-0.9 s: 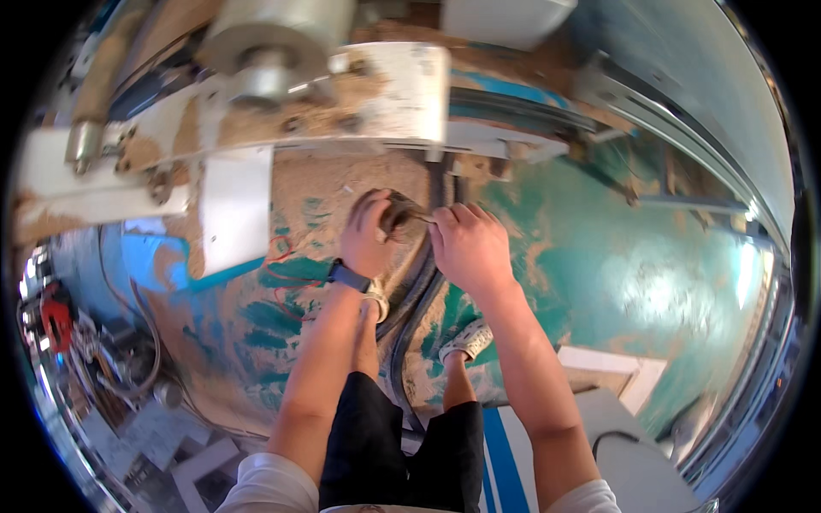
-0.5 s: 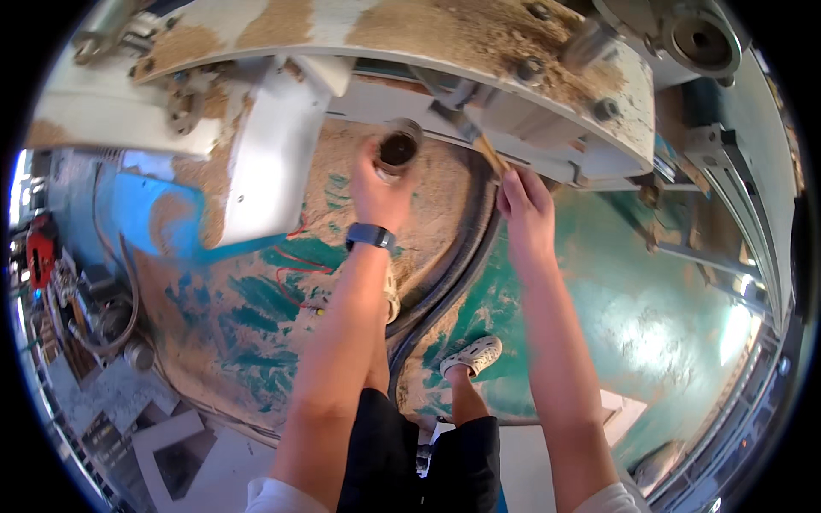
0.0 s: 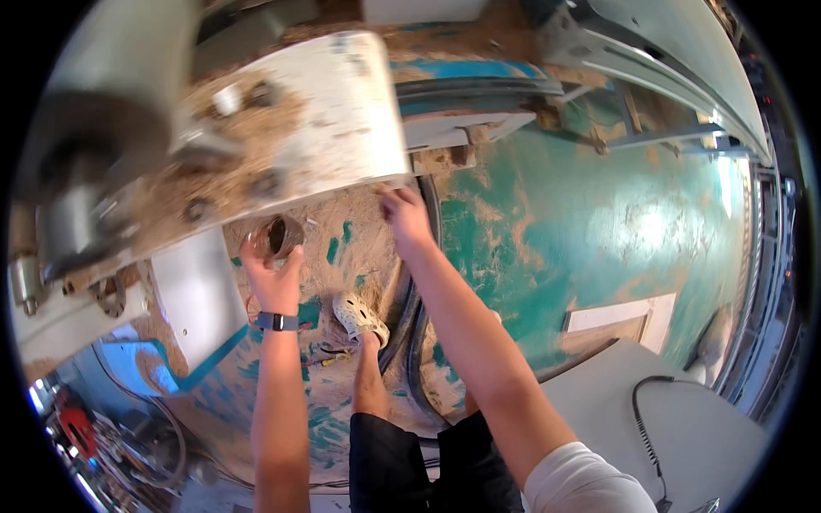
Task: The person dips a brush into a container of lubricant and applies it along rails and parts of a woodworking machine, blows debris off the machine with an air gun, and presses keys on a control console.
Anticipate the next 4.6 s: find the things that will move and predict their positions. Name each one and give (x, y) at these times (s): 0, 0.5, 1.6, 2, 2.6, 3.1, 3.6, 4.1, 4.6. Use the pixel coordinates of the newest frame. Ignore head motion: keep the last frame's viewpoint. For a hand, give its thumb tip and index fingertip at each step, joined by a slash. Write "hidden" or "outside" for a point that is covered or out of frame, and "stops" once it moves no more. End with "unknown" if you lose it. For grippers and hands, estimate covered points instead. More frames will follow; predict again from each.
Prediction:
small round lubricant container: (277, 239) (360, 230) (281, 301) (256, 334) (631, 228) (770, 200) (770, 187) (773, 231) (763, 312)
wooden-handled brush: (452, 167) (542, 168) (365, 154) (513, 176) (726, 257) (792, 218) (772, 180) (776, 225) (770, 307)
left hand: (296, 249)/(253, 230) (376, 245)/(334, 215) (301, 313)/(265, 289) (282, 344)/(248, 329) (627, 259)/(627, 209) (764, 204)/(776, 190) (767, 197)/(771, 184) (772, 237)/(774, 227) (762, 316)/(764, 310)
right hand: (383, 186)/(375, 188) (559, 196)/(549, 201) (352, 179)/(343, 176) (234, 228)/(237, 225) (727, 289)/(719, 282) (793, 235)/(792, 231) (718, 352)/(711, 356) (740, 370)/(737, 377) (730, 391)/(728, 401)

